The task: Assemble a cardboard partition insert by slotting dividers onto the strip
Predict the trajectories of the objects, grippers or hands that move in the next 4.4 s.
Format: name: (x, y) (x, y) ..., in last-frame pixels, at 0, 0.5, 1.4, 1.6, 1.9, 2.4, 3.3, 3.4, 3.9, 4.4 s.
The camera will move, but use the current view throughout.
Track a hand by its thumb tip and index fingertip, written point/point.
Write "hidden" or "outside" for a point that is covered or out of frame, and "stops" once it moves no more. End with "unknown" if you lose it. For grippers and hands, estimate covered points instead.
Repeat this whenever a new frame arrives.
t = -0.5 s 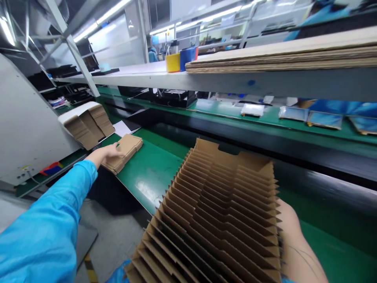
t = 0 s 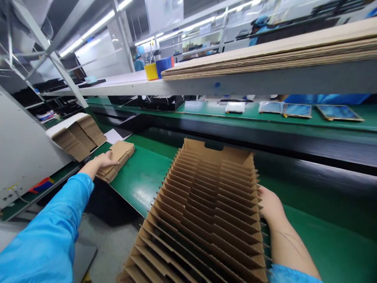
cardboard partition assembly: hidden (194, 213) (191, 218) (191, 218) (191, 215) (191, 218) (189, 221) (188, 219) stops
notched cardboard divider: (115, 156) (154, 128) (220, 136) (218, 135) (222, 136) (221, 149) (221, 152) (222, 151) (217, 150) (212, 154)
left hand: (121, 163)/(112, 152) (156, 148)/(153, 134) (202, 150)/(213, 138) (200, 149)/(212, 137) (201, 148)/(214, 137) (206, 141)/(214, 146) (200, 135)/(206, 133) (201, 134)/(209, 132) (197, 137)/(201, 134) (193, 144)/(195, 145)

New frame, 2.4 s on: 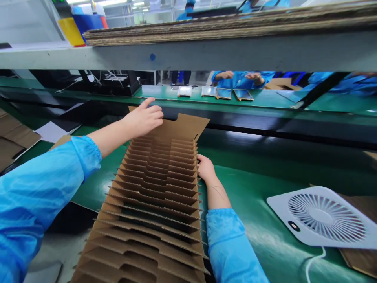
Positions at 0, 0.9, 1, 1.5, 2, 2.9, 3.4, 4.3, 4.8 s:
notched cardboard divider: (168, 130) (169, 133) (170, 132) (167, 132) (164, 136) (163, 132) (163, 132) hidden hidden
notched cardboard divider: hidden hidden hidden hidden hidden hidden hidden (163, 115) (165, 124)
left hand: (154, 124)/(163, 128) (149, 119)/(155, 116) (150, 117)/(157, 114) (147, 120)/(151, 118) (145, 129)/(149, 130) unknown

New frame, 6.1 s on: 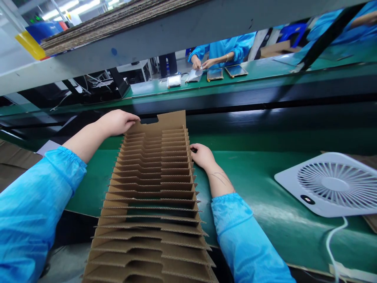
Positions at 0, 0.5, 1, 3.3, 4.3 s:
notched cardboard divider: hidden hidden (58, 175) (141, 105) (149, 109)
left hand: (133, 123)/(139, 121) (144, 131)/(146, 134) (75, 163)/(64, 161) (143, 128)/(150, 107) (149, 128)/(156, 114)

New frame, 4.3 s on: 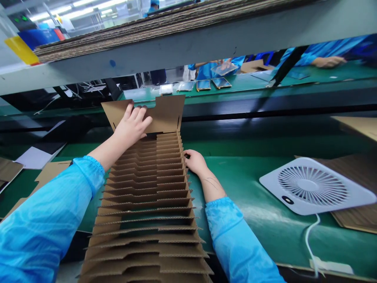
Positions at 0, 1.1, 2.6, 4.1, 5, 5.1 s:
notched cardboard divider: (144, 117) (151, 124) (148, 127) (147, 131) (151, 134) (149, 135)
left hand: (144, 135)/(152, 122) (121, 113)/(127, 105) (119, 118)/(124, 113) (119, 130)/(123, 128) (137, 135)/(139, 136) (108, 139)/(111, 138)

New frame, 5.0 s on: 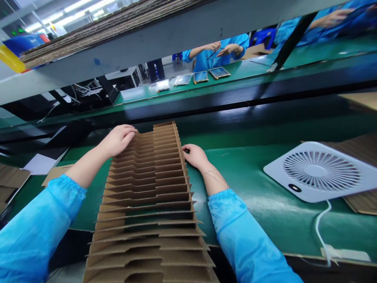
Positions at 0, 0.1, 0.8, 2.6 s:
cardboard partition assembly: (147, 195) (146, 194) (151, 199) (145, 203)
left hand: (133, 133)/(136, 135) (105, 141)/(108, 140) (111, 165)/(107, 158) (108, 164)/(108, 162)
right hand: (182, 152)/(179, 152) (181, 151)/(179, 151) (197, 176)/(194, 170) (174, 206)/(177, 208)

